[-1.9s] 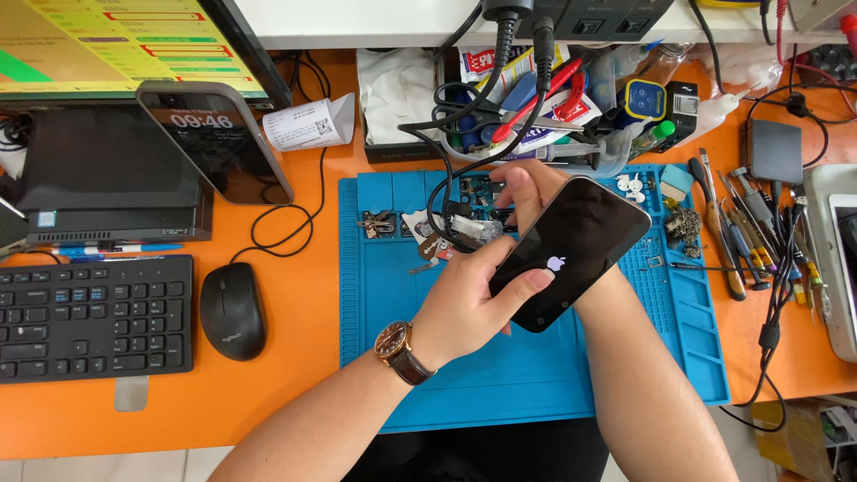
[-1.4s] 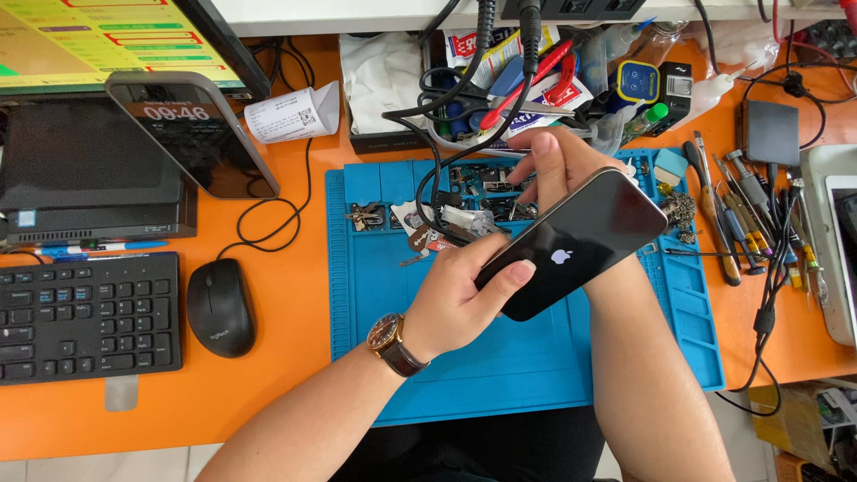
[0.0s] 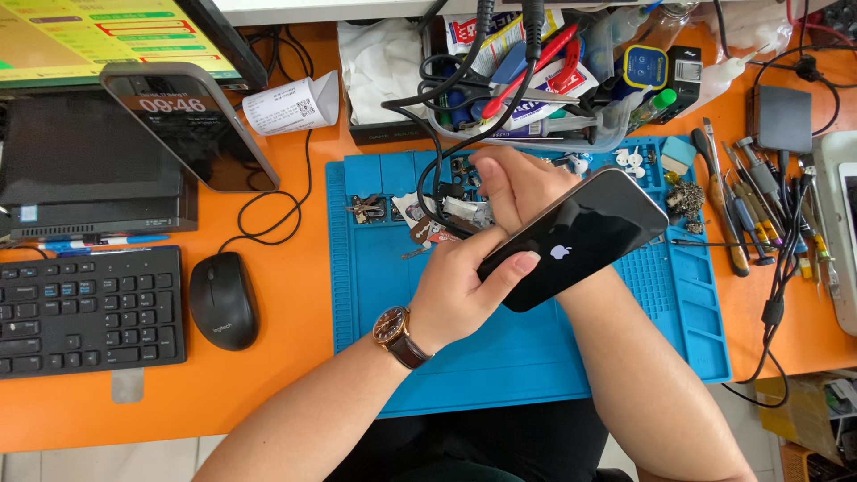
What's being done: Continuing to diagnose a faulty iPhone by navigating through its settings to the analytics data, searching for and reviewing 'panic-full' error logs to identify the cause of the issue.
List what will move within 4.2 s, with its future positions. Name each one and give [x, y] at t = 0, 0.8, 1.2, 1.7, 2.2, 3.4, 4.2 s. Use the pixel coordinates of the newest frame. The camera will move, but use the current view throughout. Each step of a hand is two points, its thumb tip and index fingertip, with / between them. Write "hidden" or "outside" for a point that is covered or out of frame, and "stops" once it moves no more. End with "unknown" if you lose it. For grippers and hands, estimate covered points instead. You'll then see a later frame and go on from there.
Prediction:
black iPhone with Apple boot logo: [573, 240] [583, 255] [515, 172] [448, 216] [427, 252] [361, 313] [256, 154]
iPhone in grey-brown case: [193, 129] [193, 129] [193, 129] [193, 129] [193, 129] [397, 178] [392, 248]
left hand: [535, 250]/[513, 276] [533, 264]/[492, 300] [443, 214]/[455, 254] [368, 222]/[452, 186] [375, 230]/[478, 262] [286, 282]/[402, 287] [169, 155]/[315, 115]
right hand: [484, 165]/[475, 167] [513, 157]/[484, 181] [551, 170]/[512, 192] [479, 207]/[456, 218] [580, 180]/[543, 145] [446, 193]/[415, 318] [419, 285]/[413, 203]

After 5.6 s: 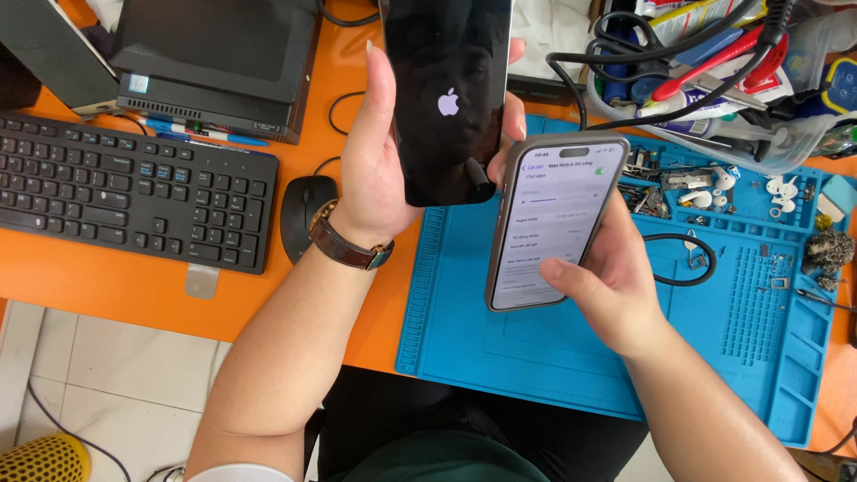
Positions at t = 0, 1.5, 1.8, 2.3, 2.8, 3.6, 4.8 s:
black iPhone with Apple boot logo: [447, 87] [478, 95] [459, 102] [468, 121] [467, 136] [445, 138] [458, 148]
iPhone in grey-brown case: [553, 222] [560, 237] [600, 226] [590, 214] [570, 225] [565, 215] [556, 218]
left hand: [371, 65]/[522, 54] [420, 77]/[535, 74] [446, 107]/[528, 72] [469, 128]/[533, 127] [471, 140]/[504, 164] [437, 143]/[483, 167] [441, 159]/[497, 127]
right hand: [552, 265]/[567, 175] [579, 239]/[564, 187] [622, 228]/[601, 186] [640, 203]/[597, 162] [575, 244]/[572, 182] [560, 261]/[568, 175] [573, 249]/[563, 178]

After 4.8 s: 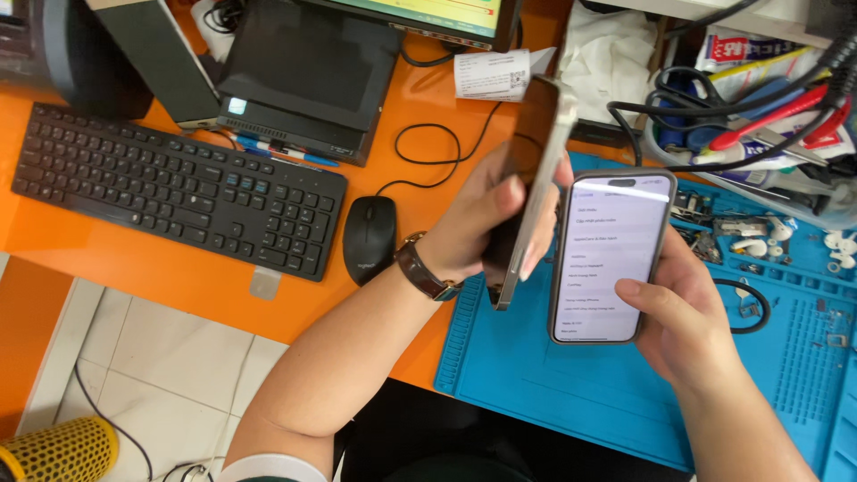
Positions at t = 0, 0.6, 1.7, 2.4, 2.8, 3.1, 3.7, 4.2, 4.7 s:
black iPhone with Apple boot logo: [530, 187] [536, 147] [573, 180] [567, 178] [541, 155] stops
iPhone in grey-brown case: [611, 257] [643, 253] [659, 248] [646, 254] [640, 253] [640, 251] [638, 252] [637, 253] [644, 250]
left hand: [518, 197]/[566, 170] [571, 172]/[554, 74] [618, 219]/[612, 181] [608, 212]/[596, 160] [554, 136]/[586, 149] [553, 138]/[588, 152] [544, 136]/[585, 148] [548, 137]/[591, 154] [549, 134]/[592, 152]
right hand: [625, 289]/[616, 219] [652, 266]/[651, 214] [671, 277]/[678, 205] [668, 275]/[664, 211] [674, 262]/[662, 211] [629, 285]/[652, 213] [676, 286]/[652, 208] [676, 267]/[651, 212] [720, 271]/[647, 200]

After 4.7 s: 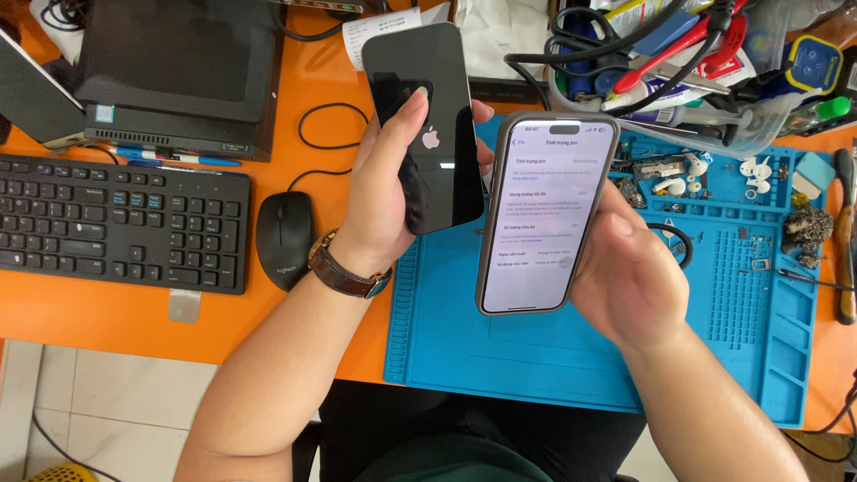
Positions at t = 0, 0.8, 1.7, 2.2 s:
iPhone in grey-brown case: [545, 214] [559, 232] [544, 223] [542, 221]
right hand: [611, 226]/[546, 161] [529, 288]/[548, 197] [521, 259]/[552, 178] [527, 253]/[550, 175]

